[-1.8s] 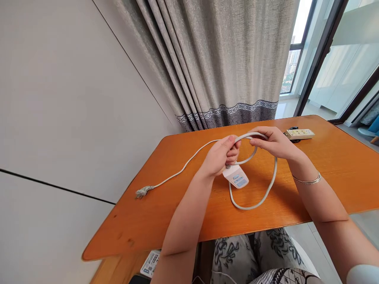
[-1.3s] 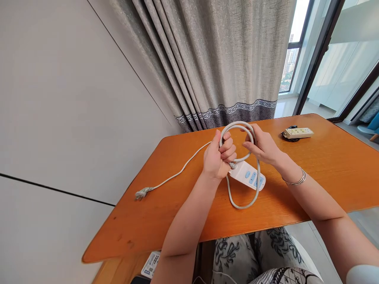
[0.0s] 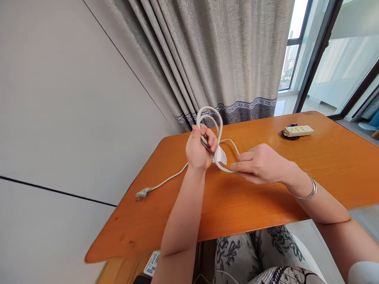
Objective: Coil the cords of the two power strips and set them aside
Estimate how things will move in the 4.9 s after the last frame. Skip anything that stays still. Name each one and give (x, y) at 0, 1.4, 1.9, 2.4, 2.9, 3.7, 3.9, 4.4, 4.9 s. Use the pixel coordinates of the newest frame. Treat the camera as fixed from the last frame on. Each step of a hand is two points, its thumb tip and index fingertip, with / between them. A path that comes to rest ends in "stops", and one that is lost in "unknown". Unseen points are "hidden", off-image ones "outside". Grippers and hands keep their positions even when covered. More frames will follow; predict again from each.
white power strip with blue sockets and white cord: (220, 156) (238, 179) (236, 178) (234, 175) (240, 179) (235, 176) (237, 179) (223, 160) (209, 152)
left hand: (193, 117)/(200, 135) (233, 132)/(239, 145) (230, 130)/(238, 142) (227, 135)/(236, 142) (223, 133)/(225, 145) (224, 131)/(231, 142) (223, 129)/(227, 141) (170, 121)/(182, 127) (175, 122)/(187, 129)
right hand: (237, 171)/(229, 171) (240, 134)/(245, 141) (244, 127)/(248, 136) (247, 124)/(250, 140) (248, 127)/(247, 145) (256, 123)/(249, 139) (257, 125)/(241, 135) (235, 145)/(228, 137) (232, 153)/(226, 139)

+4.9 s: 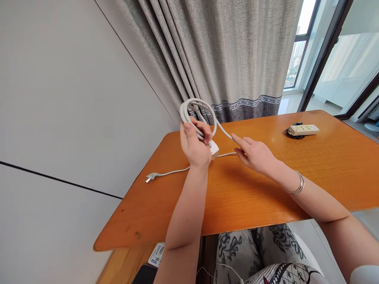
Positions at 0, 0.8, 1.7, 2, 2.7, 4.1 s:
white power strip with blue sockets and white cord: (213, 148) (226, 124) (228, 180) (231, 182) (229, 184) (228, 175)
left hand: (181, 116)/(193, 124) (236, 132)/(231, 131) (240, 132)/(241, 148) (225, 123)/(236, 144) (232, 124)/(234, 142) (215, 118)/(230, 129)
right hand: (236, 150)/(230, 136) (229, 162)/(233, 134) (246, 137)/(246, 121) (254, 131)/(249, 140) (250, 122)/(252, 134) (251, 126)/(240, 132)

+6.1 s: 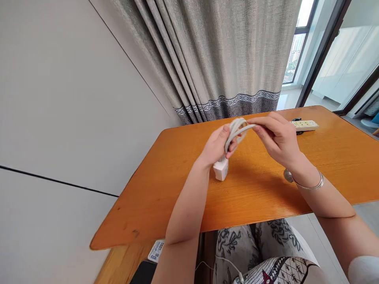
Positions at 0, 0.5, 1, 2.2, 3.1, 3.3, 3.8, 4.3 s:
white power strip with blue sockets and white cord: (221, 168) (232, 167) (225, 158) (234, 165) (235, 171) (233, 169) (236, 159) (234, 158)
left hand: (230, 124)/(239, 136) (223, 112)/(233, 130) (193, 116)/(210, 121) (231, 151)/(233, 131) (217, 144)/(239, 126) (239, 134)/(241, 126) (237, 126)/(237, 127) (236, 146)/(244, 128)
right hand: (253, 126)/(244, 125) (252, 115)/(240, 119) (235, 157)/(233, 134) (231, 153)/(239, 138) (250, 108)/(243, 129) (254, 106)/(248, 125) (255, 107)/(246, 118) (258, 107)/(244, 117)

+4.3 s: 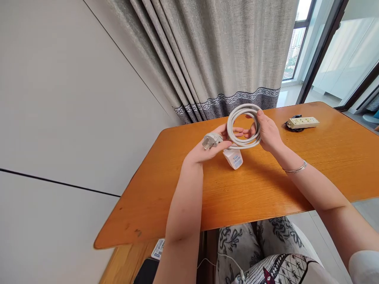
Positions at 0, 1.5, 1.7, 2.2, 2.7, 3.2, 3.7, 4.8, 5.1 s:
white power strip with blue sockets and white cord: (233, 157) (232, 156) (231, 157) (235, 158) (226, 151) (244, 128) (248, 132) (329, 150) (328, 150)
left hand: (235, 145)/(243, 126) (230, 121)/(234, 121) (239, 126)/(233, 126) (237, 119)/(227, 131) (205, 110)/(202, 117) (234, 124)/(236, 123) (234, 127)/(233, 129) (242, 148)/(242, 148) (242, 149)/(243, 148)
right hand: (257, 104)/(244, 115) (258, 107)/(251, 128) (252, 109)/(250, 131) (258, 106)/(244, 127) (233, 166)/(232, 155) (249, 117)/(251, 102) (249, 125)/(252, 120) (339, 146)/(350, 146) (337, 142)/(344, 138)

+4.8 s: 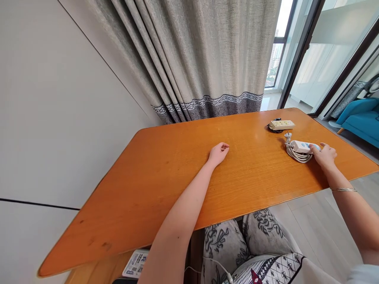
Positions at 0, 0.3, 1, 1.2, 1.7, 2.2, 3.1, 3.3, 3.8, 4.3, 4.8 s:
left hand: (228, 149)/(228, 148) (228, 150)/(229, 149) (229, 152)/(231, 147) (230, 152)/(232, 147) (230, 152)/(232, 146) (230, 152)/(231, 147) (230, 152)/(231, 147) (230, 152)/(231, 147) (229, 152)/(231, 147) (226, 157)/(228, 150) (227, 157)/(229, 150)
right hand: (310, 144)/(318, 145) (308, 141)/(313, 138) (229, 157)/(228, 146) (230, 161)/(228, 150) (230, 160)/(229, 149) (230, 160)/(229, 149) (230, 160)/(229, 150) (230, 159)/(229, 150) (230, 159)/(229, 151) (232, 161)/(230, 152) (298, 147)/(297, 135)

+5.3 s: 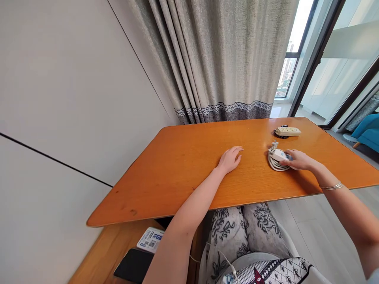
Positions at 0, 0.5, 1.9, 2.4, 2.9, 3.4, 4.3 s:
white power strip with blue sockets and white cord: (281, 157) (268, 149) (318, 145) (329, 146) (338, 146) (337, 148) (332, 148)
cream power strip with black cord: (288, 131) (288, 131) (288, 131) (288, 131) (288, 131) (288, 131) (267, 126)
left hand: (239, 155)/(243, 150) (242, 165)/(242, 165) (168, 150)/(149, 163) (227, 154)/(228, 142) (211, 144)/(209, 151) (204, 146)/(206, 145) (222, 147)/(224, 143)
right hand: (279, 161)/(282, 154) (266, 141)/(261, 148) (323, 147)/(316, 141) unknown

